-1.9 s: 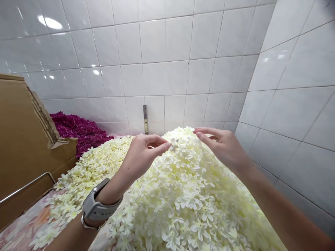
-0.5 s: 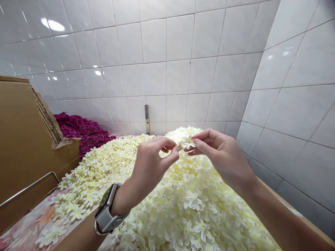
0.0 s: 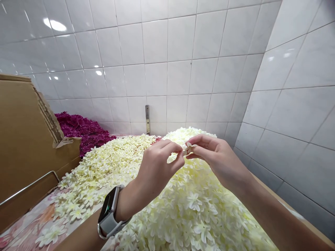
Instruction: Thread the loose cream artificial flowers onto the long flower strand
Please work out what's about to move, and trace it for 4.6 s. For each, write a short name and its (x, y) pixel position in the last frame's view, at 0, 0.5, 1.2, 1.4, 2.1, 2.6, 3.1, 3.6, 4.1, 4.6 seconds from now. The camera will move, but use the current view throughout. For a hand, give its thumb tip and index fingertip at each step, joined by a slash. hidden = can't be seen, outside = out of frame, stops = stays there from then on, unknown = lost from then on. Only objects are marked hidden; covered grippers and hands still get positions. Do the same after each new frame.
small stack of cream artificial flowers: (185, 151) (180, 148) (181, 149) (181, 148) (180, 148) (185, 148) (184, 148) (176, 144) (177, 144) (165, 134)
cream artificial flower: (190, 147) (200, 138) (204, 137) (211, 139) hidden hidden hidden hidden hidden hidden
cream artificial flower: hidden hidden hidden hidden hidden hidden hidden (202, 134) (207, 135) (190, 123)
left hand: (181, 152)/(182, 158) (178, 149)/(179, 154) (178, 149)/(179, 154) (178, 150)/(180, 155) (179, 149)/(181, 153) (187, 149)/(189, 155) (185, 149)/(187, 153) (174, 146)/(174, 152) (174, 146)/(175, 150) (162, 135)/(164, 139)
right hand: (187, 148)/(187, 148) (195, 138)/(200, 141) (195, 138)/(209, 148) (194, 139)/(210, 146) (196, 136)/(195, 135) (187, 151)/(186, 151) (183, 154)/(178, 148) (202, 133)/(201, 131) (203, 134)/(202, 133) (185, 123)/(193, 126)

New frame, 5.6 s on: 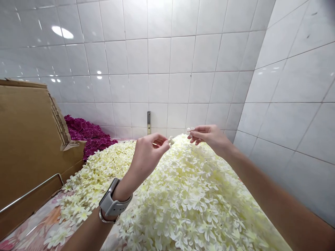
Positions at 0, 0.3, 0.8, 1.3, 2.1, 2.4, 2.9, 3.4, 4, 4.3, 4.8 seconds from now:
small stack of cream artificial flowers: (171, 141) (180, 150) (176, 152) (179, 151) (187, 158) (189, 153) (188, 153) (189, 155) (177, 146) (179, 149) (188, 155)
cream artificial flower: (189, 131) (192, 146) (195, 137) hidden hidden hidden hidden hidden hidden hidden hidden
left hand: (171, 142)/(171, 146) (182, 150)/(176, 154) (181, 146)/(179, 148) (185, 149)/(181, 148) (196, 157)/(194, 162) (191, 152)/(193, 156) (194, 153)/(193, 157) (189, 154)/(192, 159) (180, 146)/(178, 152) (182, 147)/(180, 154) (193, 156)/(191, 160)
right hand: (186, 132)/(189, 136) (183, 152)/(193, 154) (189, 139)/(190, 142) (184, 143)/(183, 146) (186, 163)/(189, 160) (188, 160)/(186, 156) (187, 162)/(183, 154) (194, 148)/(191, 153) (191, 134)/(192, 134) (179, 153)/(182, 151) (188, 155)/(186, 157)

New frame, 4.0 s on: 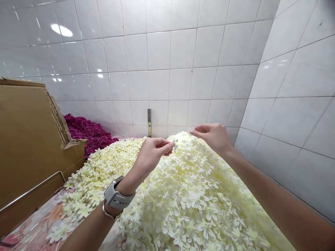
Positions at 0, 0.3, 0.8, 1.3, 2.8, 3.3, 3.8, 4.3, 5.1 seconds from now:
small stack of cream artificial flowers: (175, 144) (177, 147) (186, 154) (185, 151) (176, 145) stops
cream artificial flower: hidden hidden hidden (188, 151) (195, 129) (197, 129) (196, 128) (193, 127) hidden
left hand: (178, 144)/(177, 151) (180, 145)/(179, 152) (191, 155)/(189, 158) (186, 151)/(185, 158) (181, 143)/(176, 150) (181, 144)/(177, 150) (181, 144)/(178, 152) (183, 145)/(177, 152) (180, 144)/(177, 151)
right hand: (190, 132)/(192, 132) (177, 151)/(181, 149) (186, 153)/(184, 156) (189, 147)/(187, 152) (187, 133)/(195, 134) (189, 129)/(193, 132) (192, 129)/(194, 129) (186, 132)/(195, 130) (191, 119)/(194, 127)

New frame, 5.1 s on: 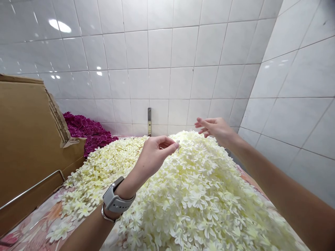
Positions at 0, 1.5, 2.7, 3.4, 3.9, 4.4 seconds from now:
small stack of cream artificial flowers: (178, 144) (170, 138) hidden hidden hidden hidden
left hand: (182, 144)/(179, 150) (173, 136)/(169, 140) (120, 171)/(125, 170) (117, 159)/(118, 158) (137, 154)/(137, 151) (145, 151)/(146, 153)
right hand: (192, 119)/(195, 127) (198, 129)/(197, 132) unknown

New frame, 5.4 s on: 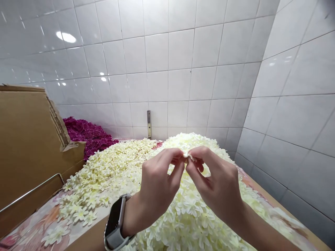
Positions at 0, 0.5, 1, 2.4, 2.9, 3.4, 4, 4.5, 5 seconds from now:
cream artificial flower: (186, 156) (181, 148) (181, 153) hidden hidden hidden hidden hidden hidden
left hand: (185, 158)/(187, 160) (185, 152)/(183, 154) (186, 153)/(184, 157) (130, 209)/(129, 171) (126, 209)/(128, 174) (125, 208)/(128, 184) (117, 183)/(120, 176) (114, 180)/(119, 186) (103, 172)/(112, 174)
right hand: (193, 159)/(192, 167) (188, 153)/(193, 156) (182, 154)/(184, 155) (128, 202)/(128, 201) unknown

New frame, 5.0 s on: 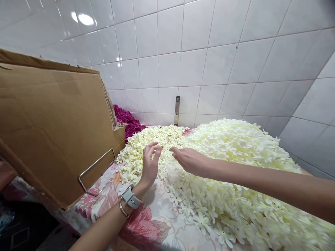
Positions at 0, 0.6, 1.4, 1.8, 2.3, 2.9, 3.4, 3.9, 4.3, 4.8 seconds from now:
cream artificial flower: hidden hidden hidden hidden hidden (189, 140) (257, 123) (279, 126) (269, 126) (255, 124)
left hand: (160, 147)/(165, 150) (158, 147)/(162, 149) (158, 147)/(161, 149) (158, 147)/(162, 149) (158, 147)/(162, 149) (190, 142)/(187, 147) (265, 127)/(264, 132) (285, 126)/(282, 135) (267, 125)/(259, 134) (257, 126)/(248, 132)
right hand: (177, 158)/(176, 160) (174, 160)/(180, 166) (172, 158)/(176, 164) (175, 157)/(169, 156) (170, 151)/(183, 159) (194, 143)/(181, 138) (261, 125)/(259, 124) (285, 126)/(277, 132) (278, 123)/(271, 130) (261, 126)/(250, 128)

